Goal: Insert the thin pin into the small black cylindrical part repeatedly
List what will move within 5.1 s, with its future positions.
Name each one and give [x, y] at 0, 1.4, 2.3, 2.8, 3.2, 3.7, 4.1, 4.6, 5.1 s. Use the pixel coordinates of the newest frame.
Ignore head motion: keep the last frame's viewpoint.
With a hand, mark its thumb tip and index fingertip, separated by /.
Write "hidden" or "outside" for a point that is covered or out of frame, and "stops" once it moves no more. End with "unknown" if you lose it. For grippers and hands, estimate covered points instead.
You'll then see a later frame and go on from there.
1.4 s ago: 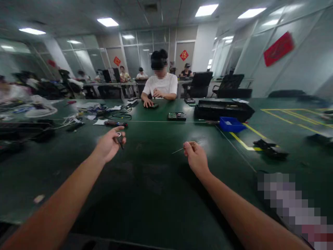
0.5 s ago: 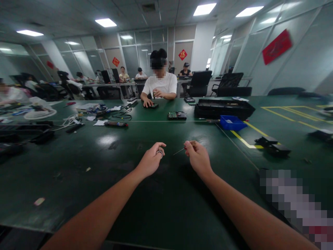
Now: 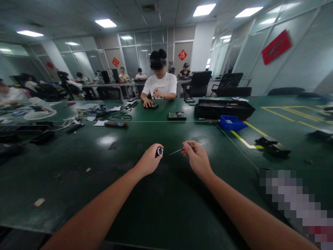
left hand: [161, 155]/[163, 148] [165, 157]/[167, 148] [165, 158]/[167, 149] [164, 157]/[166, 148] [165, 158]/[167, 149] [165, 158]/[167, 149] [167, 156]/[169, 146] [167, 158]/[170, 149] [165, 156]/[167, 147]
right hand: [185, 143]/[183, 145] [177, 146]/[185, 160] [180, 146]/[178, 146] [182, 146]/[179, 149] [180, 146]/[178, 149] [182, 144]/[179, 150] [187, 140]/[184, 144] [185, 142]/[183, 144] [183, 143]/[181, 145]

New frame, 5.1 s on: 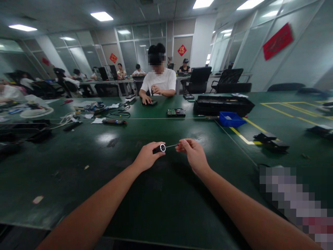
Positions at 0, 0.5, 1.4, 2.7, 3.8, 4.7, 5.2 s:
left hand: [164, 153]/[166, 143] [163, 152]/[165, 143] [164, 155]/[166, 145] [162, 153]/[165, 144] [163, 153]/[166, 145] [166, 152]/[166, 145] [171, 149]/[168, 149]
right hand: [181, 139]/[179, 142] [182, 139]/[180, 142] [175, 143]/[180, 152] [178, 144]/[176, 146] [184, 138]/[182, 141] [182, 140]/[181, 145] [185, 139]/[183, 142]

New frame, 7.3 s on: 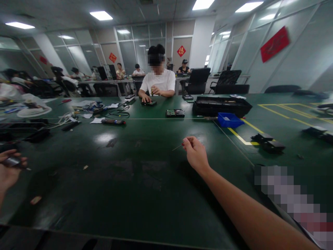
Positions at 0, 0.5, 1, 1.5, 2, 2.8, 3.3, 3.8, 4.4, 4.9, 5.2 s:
thin metal pin tool: [179, 147] [179, 147] [178, 147] [179, 147] [178, 148] [175, 146] [174, 148] stops
black cylindrical part with silver rim: hidden hidden [68, 148] [132, 137] [158, 148] stops
right hand: [185, 139]/[183, 142] [184, 139]/[182, 143] [184, 139]/[182, 143] [184, 139]/[182, 143] [182, 140]/[180, 144] [180, 142]/[178, 142] [178, 141]/[182, 154] [176, 146]/[176, 146] [179, 143]/[175, 148] [178, 144]/[176, 144] [178, 143]/[175, 148]

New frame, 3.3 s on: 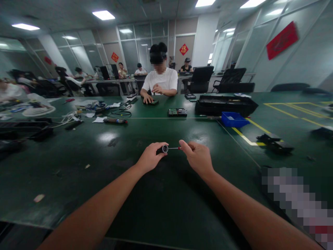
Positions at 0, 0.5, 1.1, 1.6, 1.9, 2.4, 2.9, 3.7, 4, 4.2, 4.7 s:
right hand: [181, 141]/[185, 154] [179, 146]/[179, 146] [182, 143]/[178, 148] [181, 144]/[179, 144] [181, 143]/[178, 148] [188, 137]/[184, 141] [187, 138]/[184, 142] [182, 143]/[180, 144] stops

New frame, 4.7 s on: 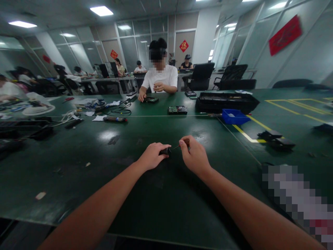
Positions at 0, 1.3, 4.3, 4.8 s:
black cylindrical part with silver rim: [165, 151] [158, 143] hidden hidden
left hand: [167, 156]/[171, 146] [164, 143]/[165, 143] unknown

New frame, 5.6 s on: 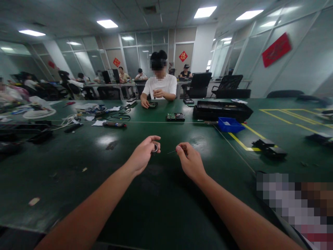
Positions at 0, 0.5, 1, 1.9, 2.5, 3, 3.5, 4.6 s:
black cylindrical part with silver rim: [155, 148] [160, 156] stops
left hand: [155, 147]/[160, 139] [162, 159]/[166, 152] [163, 157]/[166, 149] [163, 158]/[166, 148] [163, 159]/[166, 150] [162, 158]/[165, 149] [162, 157]/[165, 148] [164, 160]/[167, 149]

